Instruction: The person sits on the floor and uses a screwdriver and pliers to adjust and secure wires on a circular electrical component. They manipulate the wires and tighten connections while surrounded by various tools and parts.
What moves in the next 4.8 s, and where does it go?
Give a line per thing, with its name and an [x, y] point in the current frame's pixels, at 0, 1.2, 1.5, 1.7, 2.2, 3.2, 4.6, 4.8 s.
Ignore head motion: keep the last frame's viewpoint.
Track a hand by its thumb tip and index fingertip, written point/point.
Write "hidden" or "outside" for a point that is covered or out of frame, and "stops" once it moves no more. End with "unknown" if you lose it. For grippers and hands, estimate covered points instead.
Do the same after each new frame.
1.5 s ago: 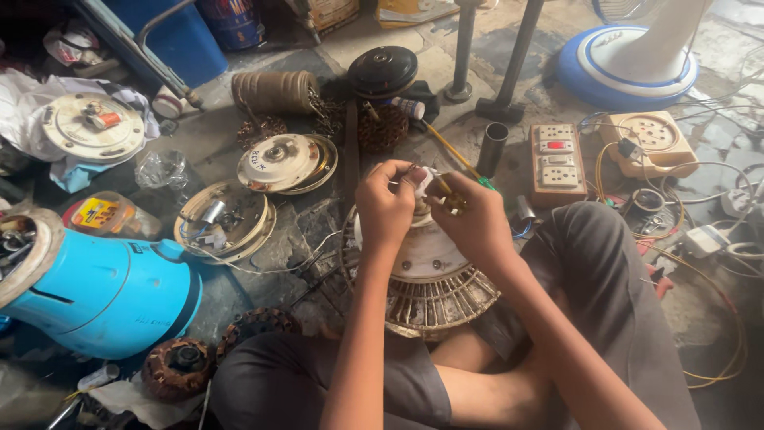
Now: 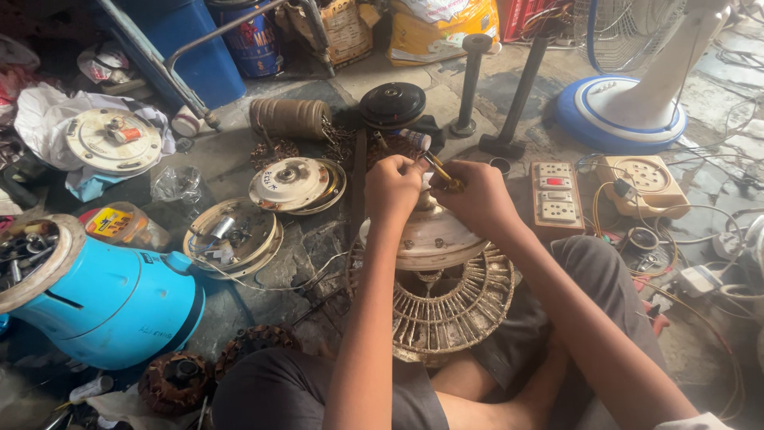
yellow-handled screwdriver: [444, 176] [444, 173] [447, 172] [445, 173] [446, 189] [442, 188] [455, 240] [458, 242]
round cream ceiling fan motor: [426, 235] [426, 234] [427, 236] [426, 236] [428, 240] [424, 244] [428, 265] [429, 268]
left hand: [427, 159]/[418, 172] [430, 156]/[420, 170] [428, 158]/[420, 170] [427, 158]/[420, 170] [432, 159]/[424, 173] [427, 165]/[423, 177] [436, 207]/[430, 207] [438, 222]/[430, 214]
right hand: [435, 194]/[438, 174] [437, 193]/[437, 175] [437, 192]/[439, 180] [436, 194]/[439, 181] [435, 198]/[436, 185] [434, 201]/[438, 187] [444, 240]/[444, 230] [445, 242]/[447, 234]

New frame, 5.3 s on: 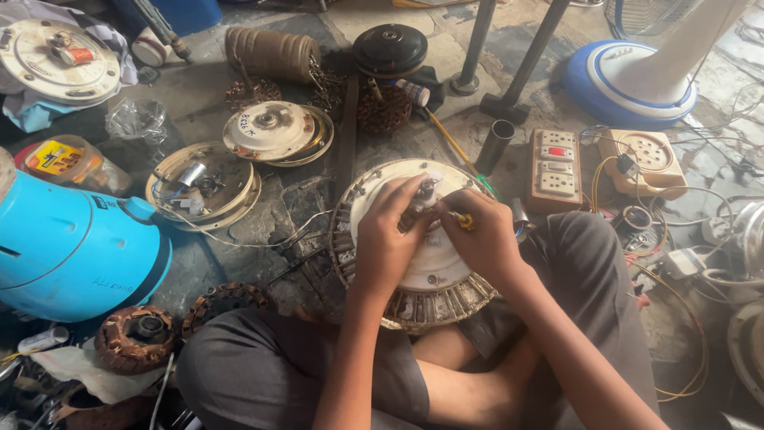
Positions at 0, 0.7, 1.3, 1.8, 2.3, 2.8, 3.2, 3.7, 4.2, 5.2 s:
round cream ceiling fan motor: [420, 234] [420, 230] [421, 231] [421, 231] [418, 227] [415, 220] stops
left hand: [434, 213]/[425, 171] [433, 214]/[426, 170] [435, 213]/[426, 172] [434, 212]/[425, 173] [427, 208]/[406, 167] [427, 205]/[404, 167] [429, 208]/[407, 166] [429, 208]/[417, 174] stops

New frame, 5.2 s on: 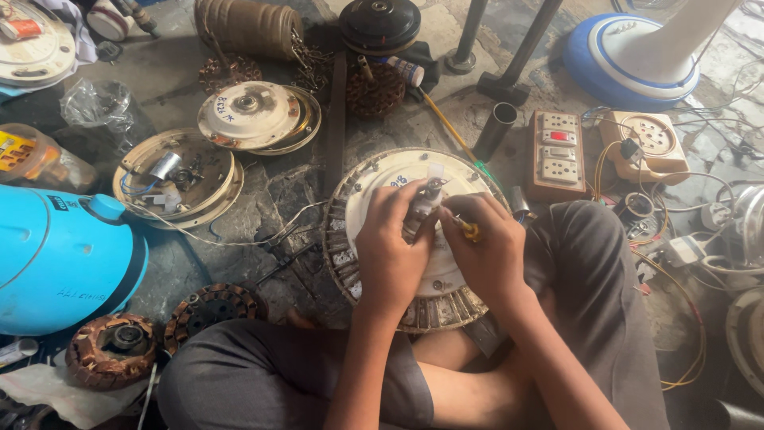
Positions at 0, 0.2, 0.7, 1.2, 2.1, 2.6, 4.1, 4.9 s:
yellow-handled screwdriver: [467, 228] [468, 227] [462, 231] [452, 237] [454, 219] [485, 205] [489, 207] [468, 230]
left hand: [437, 215]/[424, 180] [435, 216]/[425, 180] [437, 216]/[426, 182] [427, 217]/[426, 179] [430, 224]/[419, 192] [428, 226]/[404, 165] [445, 229]/[409, 169] [430, 217]/[402, 190]
right hand: [444, 216]/[451, 203] [442, 217]/[454, 205] [448, 220]/[454, 201] [448, 231]/[447, 207] [448, 219]/[452, 207] [459, 210]/[452, 188] [461, 210]/[459, 200] [481, 248]/[476, 219]

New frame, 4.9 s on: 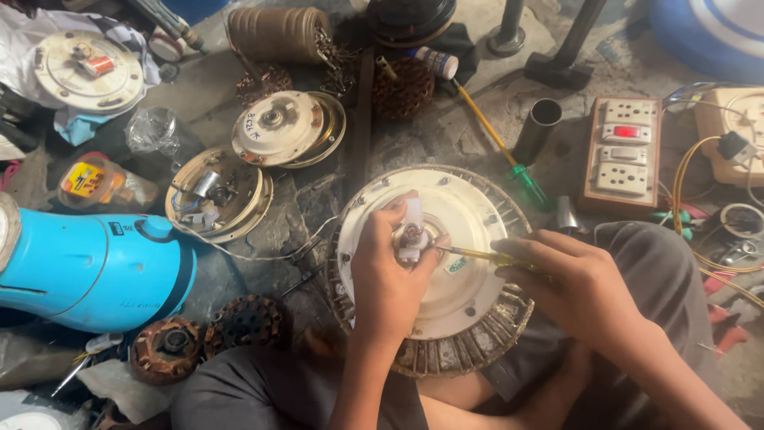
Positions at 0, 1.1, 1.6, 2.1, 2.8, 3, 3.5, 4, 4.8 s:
yellow-handled screwdriver: [492, 257] [496, 280] [481, 261] [482, 267] [501, 260] [490, 269] [484, 276] [491, 274] [481, 270]
left hand: [443, 243]/[407, 216] [441, 249]/[408, 218] [444, 245]/[410, 220] [446, 247]/[412, 223] [445, 244]/[411, 220] [446, 244]/[412, 220] [443, 246]/[408, 221] [447, 249]/[416, 222] [433, 247]/[423, 223]
right hand: [507, 278]/[501, 245] [496, 298]/[501, 271] [487, 260]/[500, 273] [493, 269]/[497, 275] [500, 271]/[517, 257] [499, 285]/[507, 275] [484, 286]/[488, 283] [498, 271]/[503, 286] [494, 275]/[496, 270]

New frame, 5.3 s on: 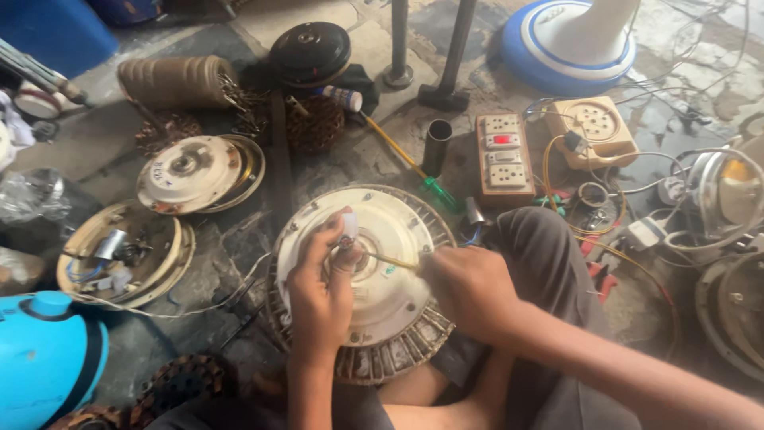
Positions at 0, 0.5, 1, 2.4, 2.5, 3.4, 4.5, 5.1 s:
yellow-handled screwdriver: [412, 266] [408, 267] [392, 279] [430, 249] [421, 248] [391, 290] [385, 306] outside
left hand: [354, 250]/[345, 230] [354, 249]/[345, 231] [375, 258]/[342, 226] [364, 253]/[352, 234] [364, 251]/[354, 233] [368, 251]/[355, 229] [361, 253]/[350, 229] [345, 256]/[332, 248]
right hand: [422, 261]/[431, 262] [414, 270]/[424, 266] [450, 282]/[443, 259] [439, 264]/[447, 245] [438, 267]/[440, 244] [426, 259]/[435, 273] [438, 249]/[450, 276] [517, 380]/[521, 373]

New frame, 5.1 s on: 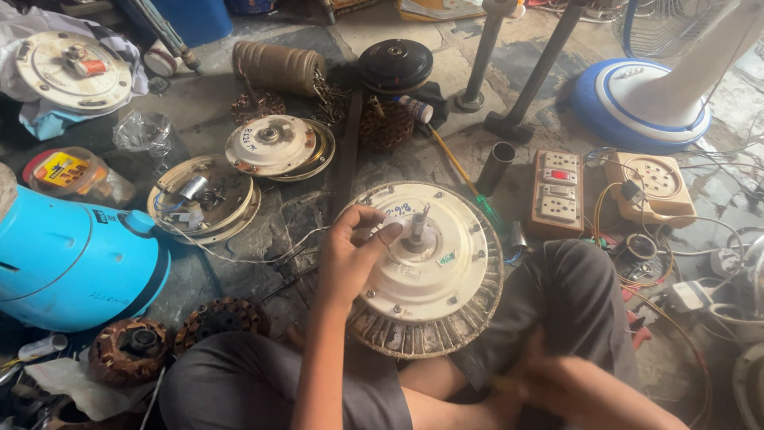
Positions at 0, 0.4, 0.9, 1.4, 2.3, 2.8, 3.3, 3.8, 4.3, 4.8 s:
yellow-handled screwdriver: [507, 385] [482, 380] stops
silver capacitor with wires: [517, 235] [517, 235] [506, 234] [490, 243] [420, 262] [373, 289] [348, 269] [370, 242] [382, 229] [383, 239]
left hand: [399, 230]/[387, 222] [402, 246]/[399, 227] [388, 236]/[387, 221] [390, 245]/[392, 234] [387, 244]/[395, 234] [365, 237]/[375, 229] [346, 259]/[338, 254] [362, 218]/[355, 225] [374, 200]/[359, 216] [373, 209]/[364, 231]
right hand: [525, 395]/[529, 392] [564, 365]/[554, 357] [506, 234]/[513, 230] [516, 264]/[513, 233] [445, 292]/[449, 267] [387, 308]/[385, 280] [410, 293]/[411, 275] [423, 269]/[422, 259] [429, 271]/[421, 246] [426, 276]/[414, 247]

